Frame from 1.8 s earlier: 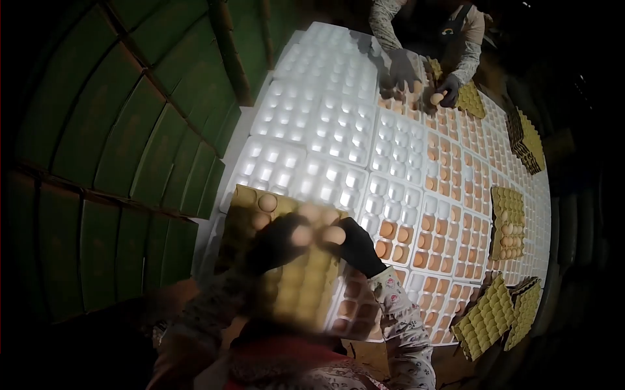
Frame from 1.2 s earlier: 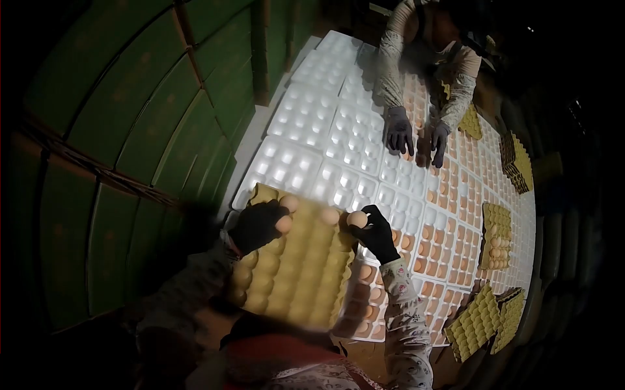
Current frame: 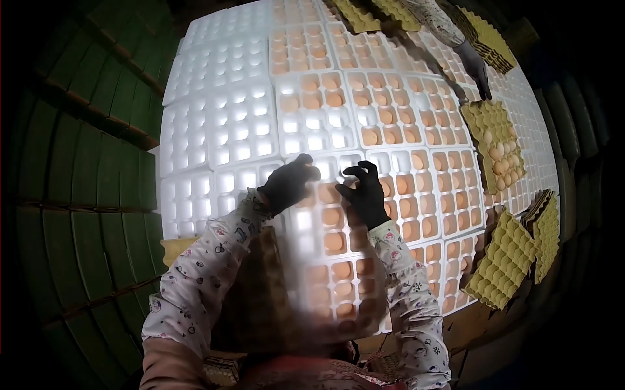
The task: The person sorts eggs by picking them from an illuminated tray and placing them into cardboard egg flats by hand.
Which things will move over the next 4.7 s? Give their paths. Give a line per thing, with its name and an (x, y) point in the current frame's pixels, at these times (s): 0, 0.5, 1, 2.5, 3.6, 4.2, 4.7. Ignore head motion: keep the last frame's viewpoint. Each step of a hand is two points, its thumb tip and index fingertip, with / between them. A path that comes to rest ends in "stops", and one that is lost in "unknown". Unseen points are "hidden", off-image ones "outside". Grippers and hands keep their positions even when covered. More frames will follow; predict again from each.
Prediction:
yellow cardboard egg flat: (249, 288) (243, 283) (265, 254) hidden hidden hidden hidden
handful of pale eggs: hidden hidden hidden hidden (300, 303) (394, 306) hidden
handful of brown eggs: hidden hidden hidden (234, 292) (246, 285) (251, 284) (248, 292)
left hand: (310, 191)/(316, 177) (200, 238)/(192, 219) (199, 331)/(194, 310) (258, 326)/(256, 320) (250, 307)/(250, 298) (251, 295)/(246, 281) (255, 302)/(255, 288)
right hand: (337, 188)/(346, 174) (306, 308)/(305, 293) (346, 339)/(361, 316) (272, 316)/(274, 310) (303, 296)/(292, 291) (391, 304)/(401, 295) (397, 254)/(402, 246)

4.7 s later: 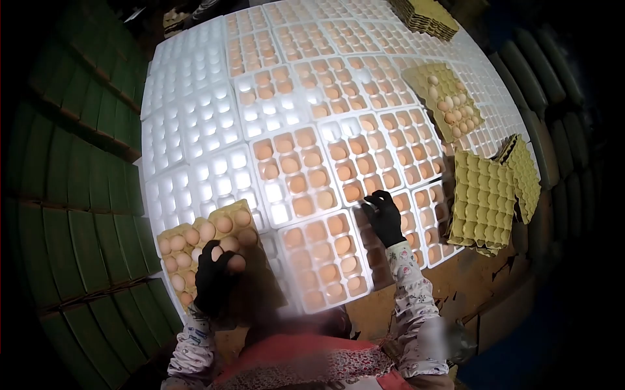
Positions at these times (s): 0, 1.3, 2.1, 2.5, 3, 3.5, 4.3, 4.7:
yellow cardboard egg flat: (223, 265) (223, 265) (222, 266) (213, 255) (208, 254) (271, 248) (387, 228) (383, 221)
handful of brown eggs: (229, 258) (349, 103) hidden hidden hidden hidden hidden hidden
left hand: (236, 265)/(233, 250) (350, 96)/(351, 95) (174, 275)/(160, 268) (175, 256)/(162, 248) (178, 247)/(166, 240) unknown
right hand: (362, 204)/(365, 196) (348, 106)/(350, 92) (289, 161)/(290, 149) (364, 84)/(373, 78) (352, 81)/(356, 79) (257, 266)/(263, 250) (436, 213)/(438, 208) (394, 252)/(391, 245)

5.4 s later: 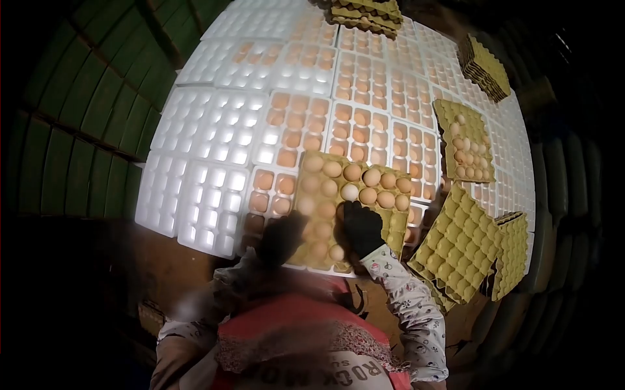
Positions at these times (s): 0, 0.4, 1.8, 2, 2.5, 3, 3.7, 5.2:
handful of brown eggs: (299, 229) (302, 232) (216, 237) (216, 236) (208, 244) (203, 237) (203, 237) hidden
handful of brown eggs: (350, 216) (349, 214) (236, 216) (230, 198) (232, 201) (232, 201) (232, 201) hidden
handful of brown eggs: hidden hidden hidden hidden hidden hidden (335, 254) (333, 203)
left hand: (304, 235)/(303, 221) (304, 237)/(310, 219) (225, 246)/(216, 231) (223, 246)/(216, 230) (208, 252)/(205, 237) (185, 232)/(181, 227) (318, 257)/(322, 241) (309, 173)/(315, 155)
right hand: (342, 221)/(348, 215) (349, 222)/(348, 206) (229, 223)/(222, 208) (215, 203)/(212, 194) (252, 188)/(250, 184) (219, 239)/(220, 239) (335, 256)/(339, 243) (328, 210)/(337, 195)

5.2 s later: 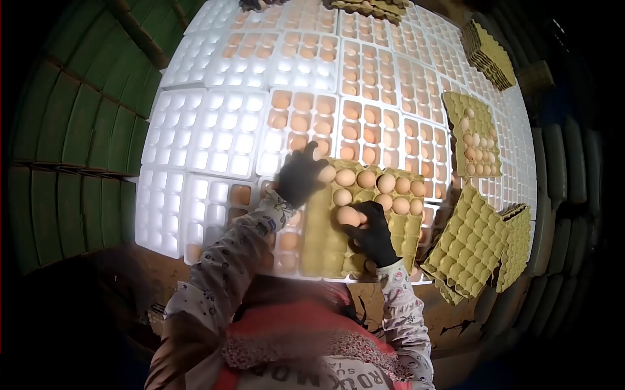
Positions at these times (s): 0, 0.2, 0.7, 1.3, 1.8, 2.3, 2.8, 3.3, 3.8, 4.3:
handful of brown eggs: (322, 168) (292, 165) (234, 164) hidden hidden hidden hidden hidden hidden hidden
handful of brown eggs: (350, 216) (347, 187) (248, 135) (246, 132) (246, 132) (246, 132) (246, 132) hidden hidden hidden
handful of brown eggs: hidden hidden hidden hidden (346, 185) (341, 194) (329, 181) (369, 170) (219, 247) (191, 226)
handful of brown eggs: hidden hidden hidden hidden (387, 192) (393, 191) (415, 192) (419, 202) (224, 220) (199, 196)
left hand: (321, 183)/(327, 164) (305, 175)/(295, 155) (239, 171)/(235, 152) (262, 162)/(262, 157) (341, 182)/(344, 170) (351, 195)/(345, 190) (335, 177)/(334, 163) (369, 190)/(370, 171) (227, 251)/(209, 233) (191, 218)/(184, 209)
right hand: (345, 225)/(354, 208) (339, 196)/(347, 179) (248, 144)/(241, 136) (289, 156)/(287, 148) (381, 210)/(380, 202) (386, 193)/(395, 181) (412, 203)/(411, 185) (423, 195)/(413, 191) (224, 229)/(217, 207) (195, 195)/(191, 186)

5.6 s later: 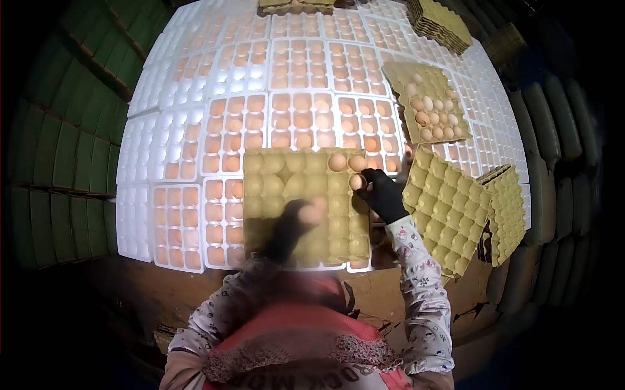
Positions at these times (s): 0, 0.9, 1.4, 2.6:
handful of brown eggs: (311, 212) (334, 160) (256, 129) hidden
handful of brown eggs: (357, 178) (355, 163) (313, 117) hidden
left hand: (313, 220)/(310, 211) (335, 170)/(334, 157) (259, 139)/(255, 124) (228, 232)/(228, 221)
right hand: (362, 184)/(365, 179) (357, 173)/(359, 155) (315, 111)/(311, 111) (303, 123)/(307, 107)

